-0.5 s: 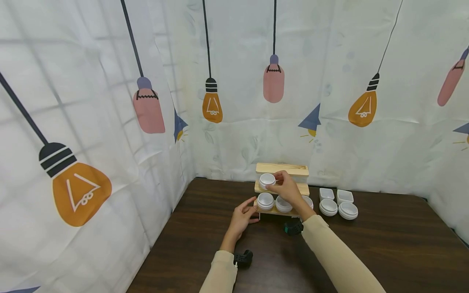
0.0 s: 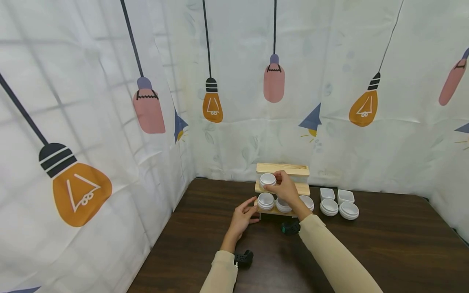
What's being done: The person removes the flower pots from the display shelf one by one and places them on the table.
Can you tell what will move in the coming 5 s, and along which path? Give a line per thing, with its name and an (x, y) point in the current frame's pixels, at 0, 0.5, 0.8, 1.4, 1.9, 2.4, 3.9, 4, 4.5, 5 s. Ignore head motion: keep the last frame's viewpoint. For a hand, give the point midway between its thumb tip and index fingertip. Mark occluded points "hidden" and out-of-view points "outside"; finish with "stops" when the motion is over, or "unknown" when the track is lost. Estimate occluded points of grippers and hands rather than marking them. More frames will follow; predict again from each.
round white ceramic flower pot: (267, 181) (268, 181) (268, 181) (268, 181) (271, 181) (279, 184) (308, 201) (310, 201) (316, 203) (322, 207)
right hand: (262, 182) (262, 182) (262, 182) (262, 182) (265, 182) (273, 186) (303, 202) (305, 203) (311, 205) (318, 208)

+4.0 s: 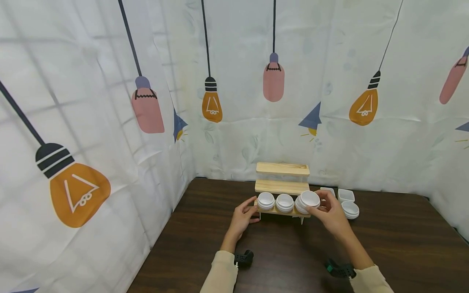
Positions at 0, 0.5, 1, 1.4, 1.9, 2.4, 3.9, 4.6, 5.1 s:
round white ceramic flower pot: (310, 200) (316, 203) (322, 206) (326, 210) (330, 213) (332, 215) (333, 221) stops
right hand: (305, 202) (311, 205) (318, 207) (322, 211) (326, 214) (328, 216) (329, 224) stops

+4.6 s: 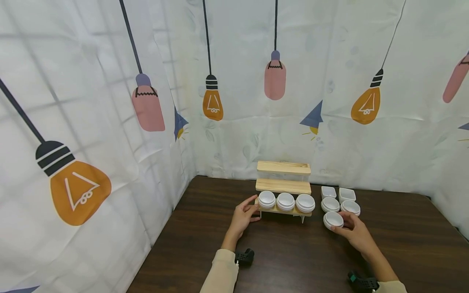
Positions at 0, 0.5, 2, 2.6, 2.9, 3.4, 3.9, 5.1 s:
right hand: (329, 223) (329, 223) (329, 223) (332, 217) (330, 210) (314, 204) (304, 202) (301, 203)

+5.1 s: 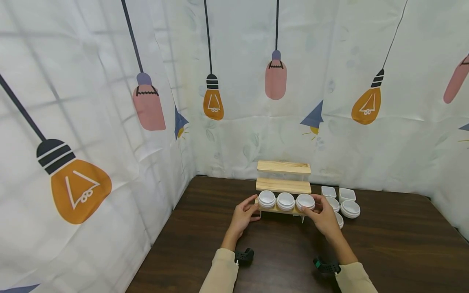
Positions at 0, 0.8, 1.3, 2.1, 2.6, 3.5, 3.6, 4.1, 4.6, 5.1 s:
round white ceramic flower pot: (305, 203) (306, 204) (307, 204) (309, 205) (310, 203) (316, 204) (317, 204) (320, 205) (326, 207) (333, 211)
right hand: (301, 203) (301, 203) (302, 204) (304, 205) (306, 204) (311, 204) (312, 204) (315, 205) (321, 207) (329, 211)

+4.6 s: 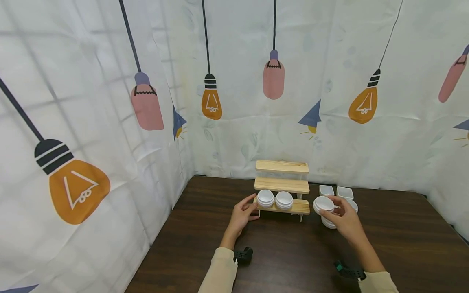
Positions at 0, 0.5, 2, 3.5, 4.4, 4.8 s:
round white ceramic flower pot: (324, 206) (331, 209) (352, 217) (355, 223) stops
right hand: (319, 205) (327, 210) (348, 219) (352, 223) stops

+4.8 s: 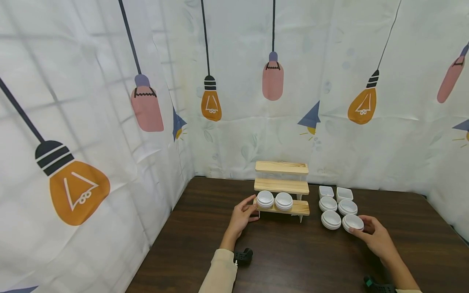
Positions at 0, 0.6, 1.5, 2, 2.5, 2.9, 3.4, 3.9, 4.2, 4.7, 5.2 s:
right hand: (350, 224) (351, 224) (350, 224) (353, 222) (349, 213) (319, 214) (295, 208) (283, 203) (280, 202) stops

